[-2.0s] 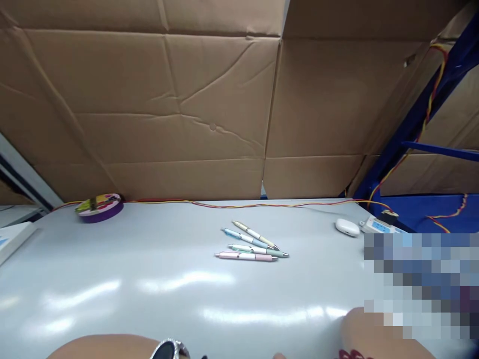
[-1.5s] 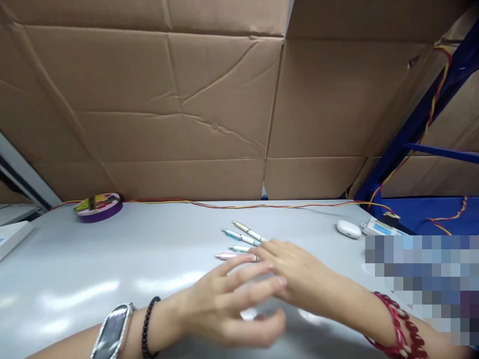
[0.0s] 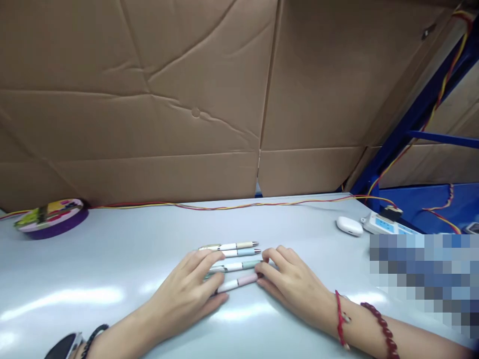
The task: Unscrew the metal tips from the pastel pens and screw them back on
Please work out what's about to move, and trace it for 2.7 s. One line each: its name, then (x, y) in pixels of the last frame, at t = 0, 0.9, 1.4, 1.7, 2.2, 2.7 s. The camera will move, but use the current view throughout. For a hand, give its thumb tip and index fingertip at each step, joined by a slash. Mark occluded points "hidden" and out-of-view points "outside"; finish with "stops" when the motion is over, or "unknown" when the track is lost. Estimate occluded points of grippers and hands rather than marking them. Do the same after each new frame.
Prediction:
pink pen: (232, 284) (230, 304) (231, 304) (230, 302) (225, 300) (220, 307)
left hand: (222, 287)/(218, 289) (235, 308)/(218, 330) (234, 310)/(222, 332) (236, 312)/(233, 308) (233, 304)/(228, 310) (230, 306)/(251, 288)
right hand: (259, 273)/(260, 275) (257, 272)/(256, 283) (265, 286)/(252, 282) (262, 277)/(252, 276) (263, 284)/(256, 288) (260, 288)/(259, 294)

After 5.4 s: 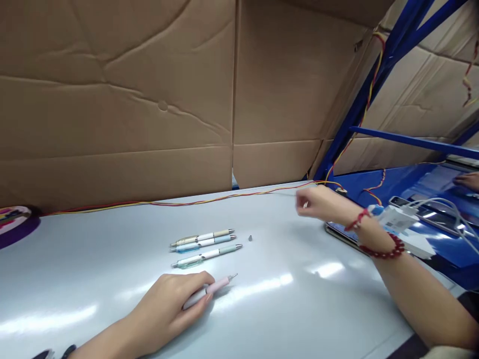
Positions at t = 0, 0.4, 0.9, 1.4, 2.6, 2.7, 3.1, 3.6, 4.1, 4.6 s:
pink pen: (205, 292) (204, 293) (203, 294) (204, 295) (187, 278) stops
green pen: (207, 256) (207, 256) (207, 256) (207, 256) (214, 247) (215, 249) (217, 300) (213, 292) (207, 288) (205, 288)
metal pen tip: (239, 246) (239, 246) (239, 246) (239, 246) (244, 241) (251, 238) (248, 254) (243, 275) (239, 266) (241, 265)
left hand: (210, 292)/(214, 298) (209, 294)/(215, 298) (208, 294)/(214, 298) (207, 295)/(214, 298) (203, 276)/(207, 265) (201, 278)/(213, 269) (209, 305)/(210, 307) (211, 288)/(203, 318) (212, 277)/(216, 303) (212, 276)/(216, 298)
right hand: (287, 216)/(289, 216) (250, 271)/(247, 277) (247, 274)/(245, 283) (244, 278)/(241, 285) (242, 243)/(242, 245) (251, 241)/(248, 245) (251, 292)/(256, 294) (239, 278)/(246, 284) (237, 274)/(236, 269) (242, 271)/(238, 265)

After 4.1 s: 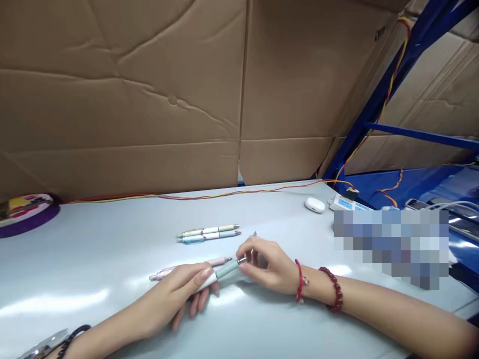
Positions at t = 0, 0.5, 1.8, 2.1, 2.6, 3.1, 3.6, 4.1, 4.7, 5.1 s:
green pen: (210, 279) (208, 279) (210, 286) (201, 283) (207, 288) (207, 292) (210, 296) (211, 296) (214, 295) (215, 295)
metal pen tip: (242, 260) (243, 259) (245, 264) (247, 254) (244, 270) (241, 273) (239, 280) (238, 278) (247, 249) (245, 248)
left hand: (215, 269)/(218, 295) (214, 268)/(218, 290) (192, 303)/(216, 318) (189, 299)/(214, 309) (195, 300)/(218, 310) (200, 307)/(220, 317) (212, 313)/(226, 320) (210, 306)/(216, 318) (208, 308)/(223, 311) (211, 306)/(231, 297)
right hand: (239, 268)/(239, 263) (245, 265)/(241, 259) (244, 270)/(246, 270) (248, 259)/(249, 260) (245, 275)/(246, 275) (244, 276)/(245, 277) (240, 284)/(240, 282) (239, 281)/(240, 286) (252, 251)/(244, 255) (254, 254)/(242, 249)

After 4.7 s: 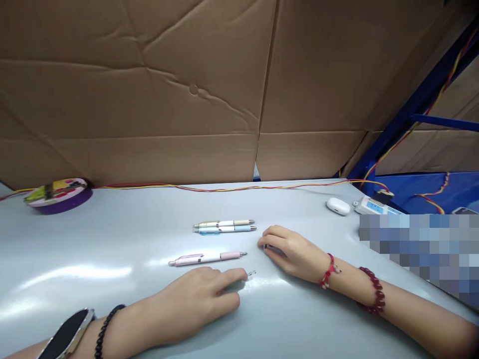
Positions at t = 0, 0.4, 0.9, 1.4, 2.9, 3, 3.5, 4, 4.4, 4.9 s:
green pen: (229, 286) (230, 286) (230, 290) (228, 288) (206, 250) stops
blue pen: (226, 229) (226, 229) (226, 229) (226, 229) (227, 233) (227, 235) (237, 312) (239, 304) (219, 297) (218, 302)
metal pen tip: (264, 245) (268, 243) (274, 239) stops
metal pen tip: (254, 228) (254, 228) (254, 228) (254, 228) hidden hidden (272, 297) (267, 295) (260, 272) (260, 274)
left hand: (223, 297)/(238, 303) (226, 297)/(246, 290) (227, 301)/(247, 298) (226, 291)/(240, 293) (232, 300)/(235, 312) (232, 309)/(235, 320) (238, 315)/(239, 310) (249, 299)/(229, 326) (240, 278)/(241, 300) (242, 283)/(232, 302)
right hand: (269, 248)/(260, 251) (270, 250)/(258, 244) (255, 284)/(252, 287) (253, 295)/(251, 291) (255, 241)/(249, 234) (255, 239)/(251, 238) (273, 300)/(270, 297) (271, 304)/(269, 299) (259, 272)/(258, 277) (256, 271)/(252, 270)

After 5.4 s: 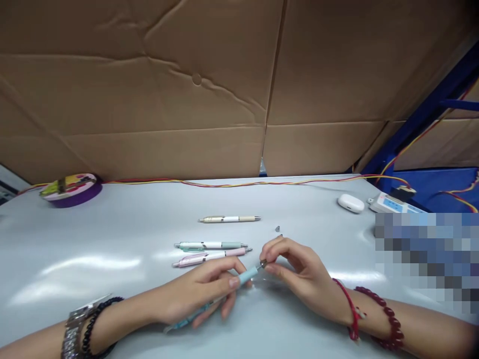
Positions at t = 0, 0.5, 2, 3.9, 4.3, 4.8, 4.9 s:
blue pen: (219, 296) (228, 289) (226, 287) (209, 264) stops
cream yellow pen: (229, 219) (229, 219) (229, 219) (236, 344) (228, 309) (231, 296) (230, 294)
metal pen tip: (263, 264) (264, 267) (265, 266) (269, 246) stops
metal pen tip: (257, 218) (257, 218) (257, 218) hidden (261, 302) (265, 284) (263, 281)
left hand: (244, 277)/(242, 292) (247, 293)/(258, 271) (245, 285)/(247, 278) unknown
right hand: (268, 265)/(268, 267) (270, 266)/(268, 270) (265, 268)/(263, 270) (270, 303)/(287, 321) (263, 307)/(252, 302) (263, 292)/(261, 292) (266, 297)/(259, 287)

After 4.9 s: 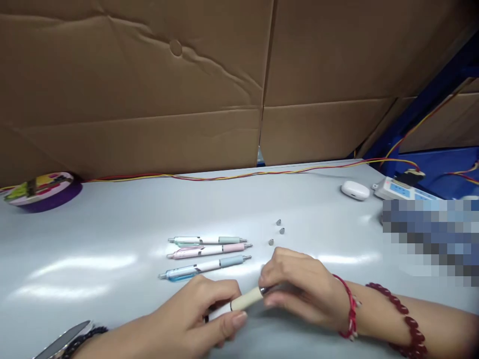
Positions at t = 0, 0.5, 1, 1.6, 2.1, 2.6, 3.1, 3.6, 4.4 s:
cream yellow pen: (228, 308) (228, 314) (229, 313) (224, 307) (233, 301) (238, 316) (227, 292) (202, 286) (202, 286)
metal pen tip: (266, 289) (270, 299) (270, 295) (263, 285) (266, 280) (278, 261) (286, 249) (286, 249) hidden
left hand: (253, 315)/(234, 340) (252, 316)/(247, 350) (249, 322)/(239, 316) (241, 308)/(246, 295) (218, 315)/(250, 333) (235, 335)/(249, 351) (235, 317)/(238, 319) (239, 324)/(238, 333) (239, 333)/(255, 349)
right hand: (273, 312)/(262, 296) (279, 319)/(265, 309) (276, 307)/(274, 305) (269, 295)/(256, 287) (269, 293)/(256, 285) (284, 244)/(300, 251) (297, 269)/(316, 263) unknown

